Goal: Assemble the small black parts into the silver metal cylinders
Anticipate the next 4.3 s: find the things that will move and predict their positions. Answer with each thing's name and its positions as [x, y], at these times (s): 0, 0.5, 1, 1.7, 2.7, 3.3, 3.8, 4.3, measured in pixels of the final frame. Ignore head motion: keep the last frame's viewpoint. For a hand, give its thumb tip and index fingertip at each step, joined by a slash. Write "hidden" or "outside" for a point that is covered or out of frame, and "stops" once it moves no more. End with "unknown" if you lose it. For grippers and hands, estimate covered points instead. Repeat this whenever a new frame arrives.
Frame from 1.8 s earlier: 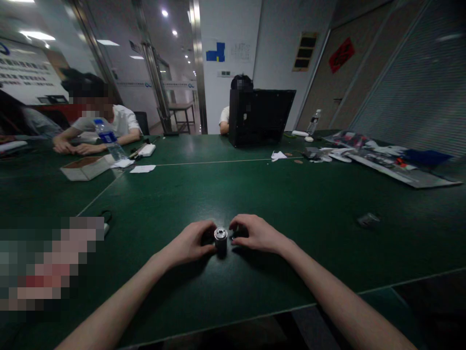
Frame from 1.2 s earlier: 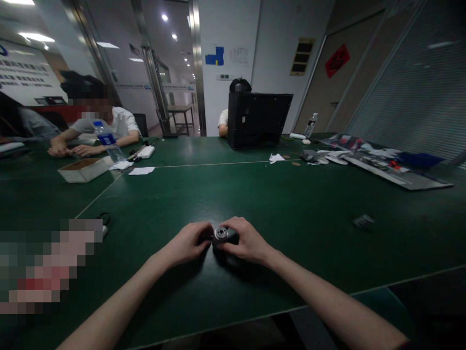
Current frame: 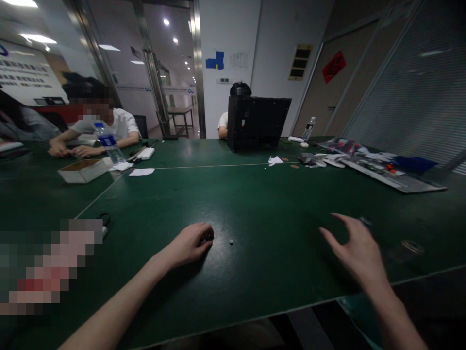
small black part: [232, 241] [226, 239] [219, 237] [221, 234] [223, 226] stops
right hand: [325, 232]/[335, 218] [232, 246]/[229, 242] [221, 240]/[218, 238] [225, 236]/[222, 233] [226, 228]/[223, 224] [225, 229]/[224, 225] stops

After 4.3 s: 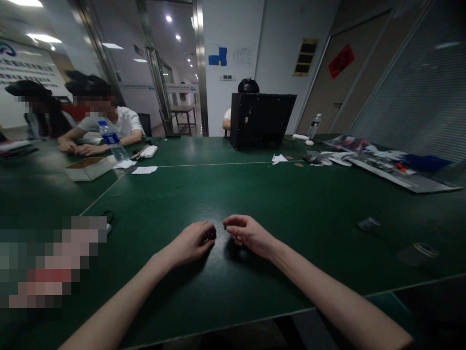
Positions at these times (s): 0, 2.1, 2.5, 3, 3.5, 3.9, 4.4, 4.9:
small silver metal cylinder: [369, 225] [369, 225] [371, 224] [264, 230] [228, 246] [222, 246] stops
left hand: [215, 242]/[216, 240] [216, 241]/[216, 239] [216, 241]/[216, 239] [216, 242]/[217, 240] [217, 242]/[218, 240] [219, 246]/[220, 245] [219, 249]/[222, 243] [222, 249]/[223, 243]

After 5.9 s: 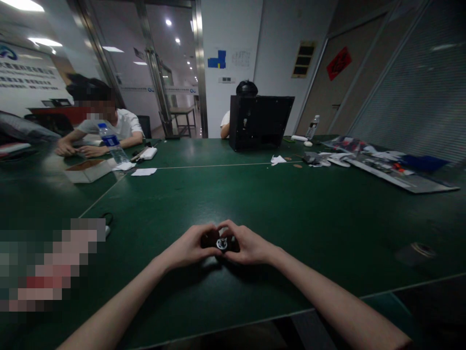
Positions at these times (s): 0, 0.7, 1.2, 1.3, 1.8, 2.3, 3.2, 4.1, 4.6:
small silver metal cylinder: [221, 246] [221, 244] [219, 245] [219, 245] [220, 243] [221, 243] [220, 240] [223, 239] [224, 236]
left hand: [221, 253]/[221, 243] [220, 247]/[224, 239] [217, 242]/[222, 236] [217, 241]/[223, 234] [217, 240]/[223, 233] [218, 241]/[223, 235] [220, 244]/[221, 235] [221, 244]/[220, 234] [219, 239]/[221, 235]
right hand: [225, 258]/[216, 232] [224, 256]/[215, 224] [224, 258]/[215, 225] [225, 260]/[215, 225] [223, 257]/[216, 228] [223, 256]/[217, 229] [231, 244]/[218, 225] [228, 247]/[220, 234] [226, 244]/[224, 233]

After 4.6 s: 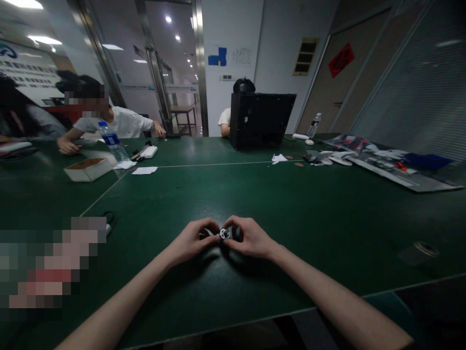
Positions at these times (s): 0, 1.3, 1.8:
left hand: [220, 238]/[221, 234] [221, 250]/[220, 235] [221, 248]/[221, 233]
right hand: [227, 243]/[225, 232] [226, 246]/[219, 234] [224, 251]/[214, 236]

